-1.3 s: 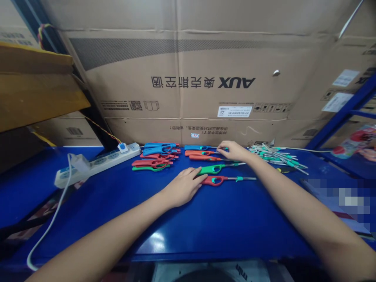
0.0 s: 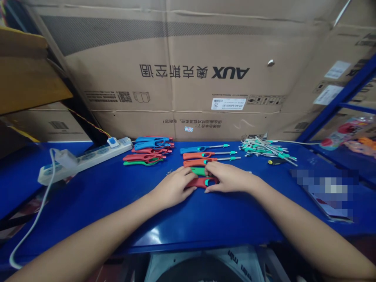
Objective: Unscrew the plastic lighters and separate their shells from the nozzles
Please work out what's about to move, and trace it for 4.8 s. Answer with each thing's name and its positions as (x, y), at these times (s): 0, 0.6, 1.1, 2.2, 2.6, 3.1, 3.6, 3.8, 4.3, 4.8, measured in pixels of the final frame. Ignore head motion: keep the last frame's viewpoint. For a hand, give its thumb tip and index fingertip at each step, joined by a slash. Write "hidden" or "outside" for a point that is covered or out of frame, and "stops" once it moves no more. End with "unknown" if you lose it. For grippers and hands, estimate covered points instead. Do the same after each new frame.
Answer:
red lighter shell: (201, 183) (204, 188) (206, 190) (199, 161) (194, 173) (189, 166) (194, 164) (188, 159) (205, 174) (210, 186)
metal nozzle assembly with teal parts: hidden hidden hidden (209, 169) (209, 171) (212, 169) (202, 183) (218, 152) (258, 145) hidden
left hand: (197, 187)/(198, 183) (203, 194)/(207, 183) (205, 195)/(204, 187) (198, 171)/(195, 165) (202, 185)/(198, 174) (194, 169)/(188, 167) (209, 175)/(209, 173) (198, 170)/(198, 159) (196, 182)/(200, 174) (202, 190)/(206, 178)
right hand: (207, 192)/(210, 179) (209, 196)/(211, 184) (211, 202)/(213, 189) (216, 170)/(217, 175) (217, 170)/(217, 176) (222, 168)/(225, 173) (212, 180)/(212, 186) (225, 152)/(223, 160) (262, 146)/(256, 147) (223, 159)/(220, 153)

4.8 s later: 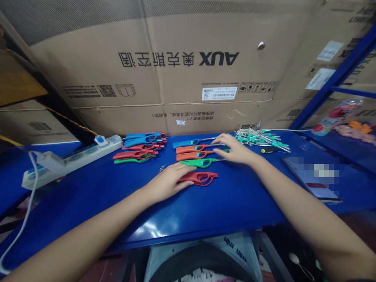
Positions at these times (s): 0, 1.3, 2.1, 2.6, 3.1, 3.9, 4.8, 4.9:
red lighter shell: (198, 179) (142, 166) (142, 167) (125, 168) stops
green lighter shell: (198, 163) (206, 168) (206, 168) (206, 169) (202, 171) (187, 156) (170, 149) (169, 145)
metal nozzle assembly with wires: hidden hidden hidden hidden hidden (205, 165) (219, 142) (217, 141)
left hand: (194, 183)/(198, 171) (130, 171)/(138, 165) (140, 173)/(144, 166) (174, 165)/(173, 160) (198, 178)/(201, 170) (191, 165)/(191, 158) (179, 155)/(172, 159) (183, 154)/(177, 158)
right hand: (215, 151)/(212, 145) (216, 176)/(217, 165) (217, 176)/(218, 166) (216, 178)/(217, 168) (209, 177)/(207, 169) (207, 162)/(211, 168) (219, 143)/(222, 150) (218, 141)/(221, 149)

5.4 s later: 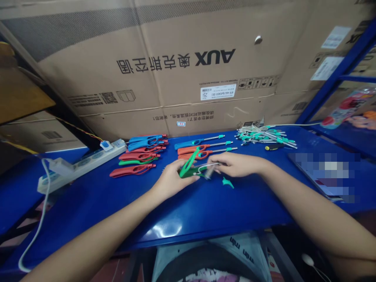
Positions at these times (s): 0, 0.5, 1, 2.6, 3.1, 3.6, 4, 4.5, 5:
green lighter shell: (189, 163) (195, 169) (197, 172) (142, 150) (137, 153) stops
orange lighter shell: (200, 155) (200, 155) (200, 155) (200, 155) (195, 158) (202, 160) (200, 178) (194, 179) (196, 178)
metal nozzle assembly with wires: (209, 167) (220, 163) (218, 174) hidden hidden hidden (252, 131) hidden hidden
metal nozzle assembly with teal parts: (225, 150) (225, 150) (225, 150) (225, 150) (225, 150) (226, 152) (231, 164) (233, 168) (242, 165)
left hand: (199, 177)/(197, 166) (194, 175)/(195, 171) (193, 179)/(196, 171) (136, 157)/(143, 146) (180, 170)/(187, 164) (193, 164)/(197, 162) (191, 185)/(201, 175) (180, 188)/(186, 179) (197, 184)/(199, 176)
right hand: (214, 170)/(214, 173) (223, 178)/(226, 170) (224, 180)/(224, 180) (227, 267)/(211, 281) unknown

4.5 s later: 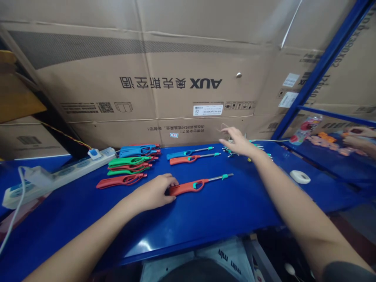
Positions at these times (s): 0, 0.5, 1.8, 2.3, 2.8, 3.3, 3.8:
orange lighter shell: (187, 187) (189, 188) (192, 187) (191, 179) (175, 161) (177, 171) (174, 165)
metal nozzle assembly with teal parts: (222, 177) (228, 174) hidden hidden (195, 172) (198, 169) (192, 174)
left hand: (172, 197)/(178, 188) (189, 193)/(191, 186) (189, 194)/(190, 186) (190, 184)/(190, 179) (178, 171)/(176, 167) (184, 177)/(182, 176) (190, 172)/(189, 170)
right hand: (220, 141)/(219, 134) (192, 200)/(195, 182) (197, 198)/(197, 184) (201, 181)/(201, 177) (199, 168)/(198, 173) (201, 162)/(202, 167) (193, 175)/(193, 179)

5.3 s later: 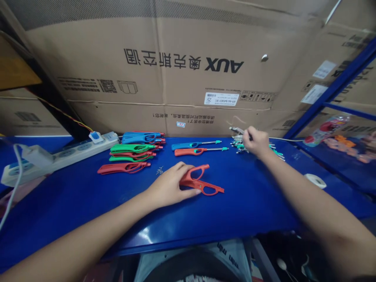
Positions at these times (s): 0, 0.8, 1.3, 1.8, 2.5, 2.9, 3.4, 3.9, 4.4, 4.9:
orange lighter shell: (194, 174) (192, 195) hidden hidden (115, 178) stops
orange lighter shell: (189, 152) (189, 152) (194, 171) (198, 173) (207, 179) (207, 179) (209, 178) (207, 177) (206, 175) (203, 164)
left hand: (198, 190)/(196, 170) (177, 200)/(192, 190) unknown
right hand: (242, 136)/(242, 141) (205, 150)/(204, 144) (206, 176)/(206, 168) (211, 179)/(210, 170) (215, 182)/(213, 179) (214, 184)/(213, 178) (213, 185)/(214, 177) (211, 183)/(212, 176) (211, 182)/(210, 174) (212, 166)/(210, 162)

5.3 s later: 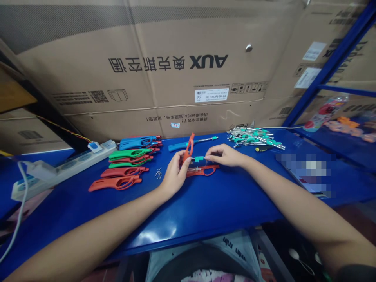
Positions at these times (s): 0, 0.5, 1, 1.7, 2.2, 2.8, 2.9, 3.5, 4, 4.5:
orange lighter shell: (189, 149) (193, 163) (177, 144) (205, 169) (203, 177) (123, 165) (125, 170) stops
blue lighter: (179, 146) (179, 146) (179, 146) (179, 146) (179, 146) (181, 146) (179, 147) (191, 172) (195, 174) (197, 176)
metal nozzle assembly with teal parts: (200, 159) (204, 159) (219, 141) (240, 133) (241, 135) hidden hidden hidden hidden hidden
left hand: (190, 158)/(189, 155) (198, 167)/(195, 167) (191, 150)/(188, 153) (202, 178)/(203, 163) (190, 181)/(199, 172) (110, 173)/(124, 164) (110, 174)/(125, 168) (151, 166)/(156, 165) (191, 179)/(195, 171) (190, 181)/(195, 173)
right hand: (205, 159)/(207, 162) (209, 155)/(210, 157) (220, 139)/(220, 143) (238, 131)/(237, 134) (243, 133)/(240, 133) (194, 151)/(189, 141) (189, 152)/(186, 144) (205, 177)/(201, 168) (202, 179)/(198, 172) (201, 184)/(201, 174)

